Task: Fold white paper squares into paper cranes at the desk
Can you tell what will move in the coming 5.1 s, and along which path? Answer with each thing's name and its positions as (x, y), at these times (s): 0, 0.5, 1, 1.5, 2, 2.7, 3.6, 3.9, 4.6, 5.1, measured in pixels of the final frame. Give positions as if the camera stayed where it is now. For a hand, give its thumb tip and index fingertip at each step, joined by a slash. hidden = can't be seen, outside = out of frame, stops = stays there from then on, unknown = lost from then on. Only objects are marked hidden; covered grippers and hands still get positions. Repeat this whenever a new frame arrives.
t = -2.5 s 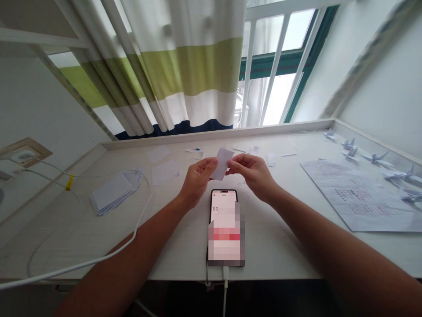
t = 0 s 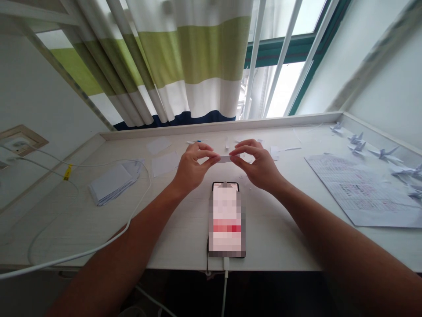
small folded white paper: (224, 159) (226, 165) (227, 165) (228, 172) (227, 170) (226, 171) (227, 171) (227, 173) (228, 168) (232, 169)
left hand: (222, 157)/(221, 155) (226, 157)/(222, 161) (227, 160)/(223, 163) (232, 166)/(226, 167) (230, 165)/(223, 168) (227, 165)/(224, 168) (229, 166)/(227, 166) (229, 167)/(228, 167) (232, 166)/(228, 165) (237, 170)/(233, 170)
right hand: (228, 156)/(228, 156) (228, 158)/(229, 160) (228, 159)/(230, 160) (225, 162)/(226, 167) (228, 162)/(232, 169) (229, 166)/(230, 171) (229, 166)/(228, 170) (229, 169)/(227, 172) (227, 163)/(226, 165) (230, 159)/(231, 165)

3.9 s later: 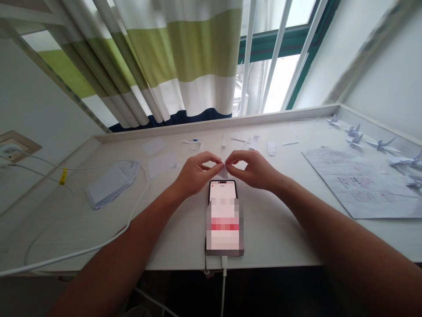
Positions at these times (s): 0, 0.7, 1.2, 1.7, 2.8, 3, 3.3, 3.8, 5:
small folded white paper: (223, 171) (224, 166) (228, 166) (227, 164) (225, 159) (223, 157) (223, 161) (216, 156) (221, 163)
left hand: (225, 164)/(224, 165) (227, 163)/(224, 162) (233, 167)/(229, 168) (233, 167)/(229, 167) (231, 162)/(226, 170) (228, 158)/(227, 164) (226, 154)/(224, 160) (222, 157)/(221, 157) (226, 165)/(224, 165)
right hand: (225, 166)/(223, 170) (222, 160)/(222, 163) (225, 156)/(226, 162) (225, 155)/(228, 160) (226, 149)/(228, 162) (224, 155)/(232, 166) (223, 158)/(229, 166) (225, 161)/(217, 156) (227, 165)/(224, 164)

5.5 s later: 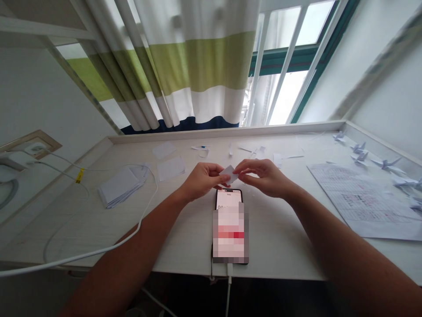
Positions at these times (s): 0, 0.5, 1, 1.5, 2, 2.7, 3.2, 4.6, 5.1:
right hand: (238, 177)/(234, 175) (238, 179)/(234, 176) (240, 176)/(237, 176) (237, 176)/(237, 174) (236, 172)/(235, 173) (239, 173)/(233, 172) (238, 167)/(238, 172) stops

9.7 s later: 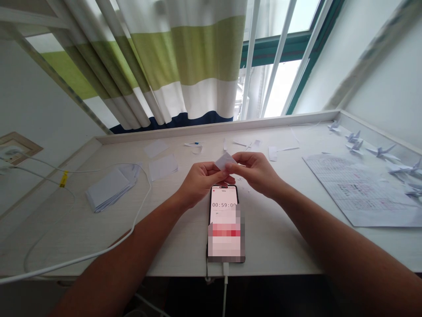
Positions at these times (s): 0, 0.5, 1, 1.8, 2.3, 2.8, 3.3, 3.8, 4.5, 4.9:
small folded white paper: (225, 161) (227, 167) (225, 171) (228, 170) (228, 168) (227, 165) (225, 164) (225, 163) (225, 169) (224, 170)
left hand: (233, 171)/(233, 170) (236, 176)/(234, 175) (233, 177)/(231, 182) (228, 171)/(226, 173) (230, 167)/(228, 170) (228, 166)/(226, 170) (230, 163)/(226, 170) (231, 164)/(227, 168) (230, 168)/(223, 171) (230, 170)/(223, 171)
right hand: (223, 164)/(224, 168) (225, 163)/(225, 171) (224, 169)/(219, 161) (228, 165)/(227, 167) (227, 164)/(228, 161) (231, 158)/(227, 155) (227, 164)/(226, 155) (228, 160)/(226, 154) (227, 166)/(222, 162) (223, 169)/(221, 161)

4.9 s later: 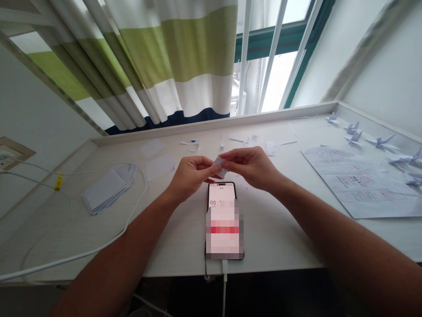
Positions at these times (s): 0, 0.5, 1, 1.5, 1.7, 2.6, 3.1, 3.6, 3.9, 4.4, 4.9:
left hand: (226, 166)/(220, 168) (227, 170)/(220, 170) (227, 176)/(218, 175) (226, 170)/(222, 174) (223, 163)/(222, 167) (224, 165)/(222, 167) (224, 169)/(219, 174) (225, 166)/(221, 168) stops
right hand: (219, 165)/(217, 158) (220, 165)/(218, 161) (220, 169)/(218, 160) (221, 165)/(220, 156) (220, 163)/(220, 157) (217, 166)/(216, 166) (217, 167)/(218, 170) (219, 161)/(218, 167) stops

